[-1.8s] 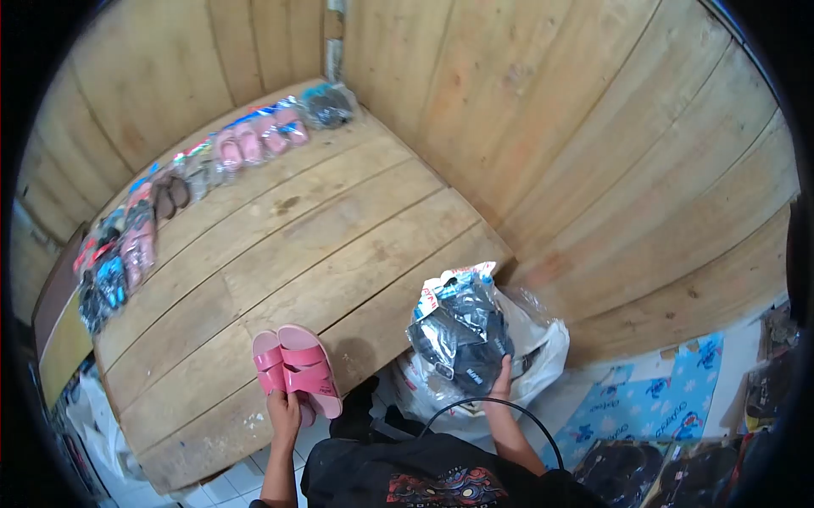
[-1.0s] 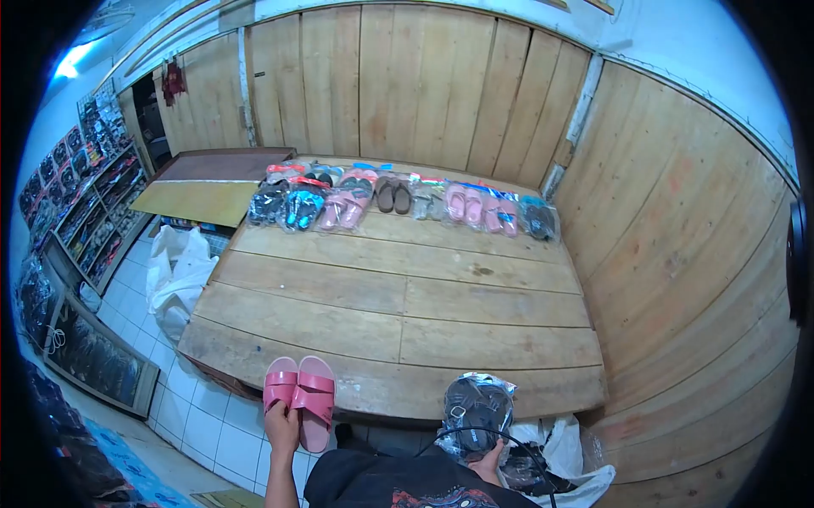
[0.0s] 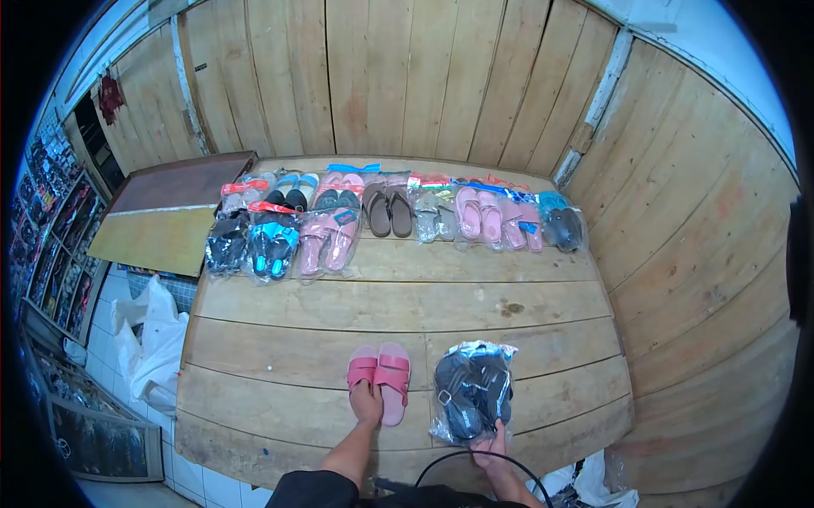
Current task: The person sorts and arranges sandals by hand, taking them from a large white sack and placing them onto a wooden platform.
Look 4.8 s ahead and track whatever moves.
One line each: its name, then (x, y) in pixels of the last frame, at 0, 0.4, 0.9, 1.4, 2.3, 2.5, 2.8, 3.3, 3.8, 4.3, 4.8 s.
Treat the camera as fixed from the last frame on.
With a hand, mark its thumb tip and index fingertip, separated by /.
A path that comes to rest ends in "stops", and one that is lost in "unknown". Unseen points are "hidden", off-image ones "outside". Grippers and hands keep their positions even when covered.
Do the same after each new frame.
pair of pink slide sandals: (379, 381) (379, 385) (379, 386) (379, 385) (378, 381) (378, 375) (375, 345) (380, 234) (386, 227) stops
bagged black buckle sandals with white header: (473, 392) (446, 277) (438, 234) stops
left hand: (376, 386)/(370, 388) (380, 385)/(368, 386) (381, 387)/(371, 391) (380, 385)/(370, 389) (336, 406)/(333, 395) (327, 407)/(312, 394) (328, 405)/(310, 393) (330, 406)/(311, 392) (331, 406)/(313, 390) (331, 411)/(311, 395) (320, 438)/(312, 422)
right hand: (499, 420)/(482, 420) (469, 300)/(458, 301) (451, 251)/(444, 257) (412, 375)/(419, 363) (373, 387)/(374, 382) (378, 376)/(375, 373) (384, 347)/(376, 343) (389, 230)/(385, 229) (367, 344)/(374, 325) (378, 482)/(382, 464) outside

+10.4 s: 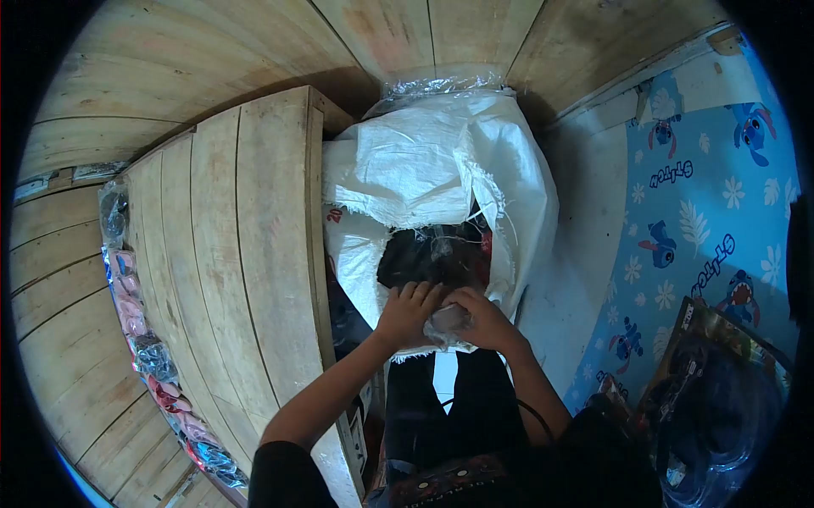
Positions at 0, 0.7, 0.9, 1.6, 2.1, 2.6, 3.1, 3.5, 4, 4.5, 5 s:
bagged taupe sandals with red header: (448, 311) (402, 313) (357, 333) (302, 376) (302, 379) (299, 380) (300, 441) (294, 464) (310, 482) (309, 475) (316, 461)
bagged black flip-flops with blue header: (430, 258) (414, 253) (425, 248) (421, 263) (429, 260) (406, 269) (400, 278) (286, 398) (295, 412) (300, 399) (297, 404)
left hand: (437, 341)/(444, 290) (372, 342)/(355, 323) (319, 378)/(311, 369) (294, 428)/(304, 409) (302, 427)/(311, 409) (304, 433)/(313, 412) (314, 484)/(316, 462) (317, 495)/(315, 476) (330, 504)/(330, 488) (325, 498)/(328, 482) (334, 486)/(337, 471)
right hand: (460, 329)/(451, 302) (420, 249)/(430, 247) (405, 230)/(415, 220) (402, 225)/(417, 208) (409, 221)/(423, 208) (408, 250)/(425, 251) (503, 274)/(479, 268) (327, 371)/(334, 385) (328, 405)/(340, 398) (338, 390)/(343, 386) (341, 396)/(347, 390)

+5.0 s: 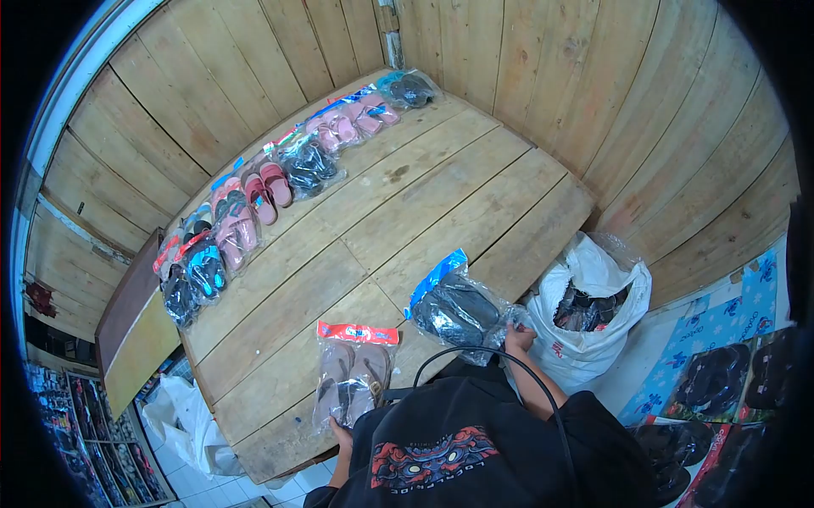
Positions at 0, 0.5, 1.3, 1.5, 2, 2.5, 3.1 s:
bagged taupe sandals with red header: (352, 377) (354, 375) (373, 348) (390, 326) (404, 276) (373, 167) (347, 133)
bagged black flip-flops with blue header: (458, 309) (455, 306) (468, 268) (470, 236) (411, 138) (386, 123) (387, 121)
left hand: (328, 415)/(345, 406) (328, 415)/(347, 406) (357, 389)/(373, 380) (375, 368)/(388, 360) (396, 309)/(406, 309) (365, 185)/(372, 190) (353, 150)/(364, 154)
right hand: (508, 326)/(515, 326) (481, 309)/(506, 317) (511, 274)/(508, 290) (511, 238)/(510, 246) (440, 141)/(436, 153) (400, 131)/(400, 138) (398, 129)/(398, 136)

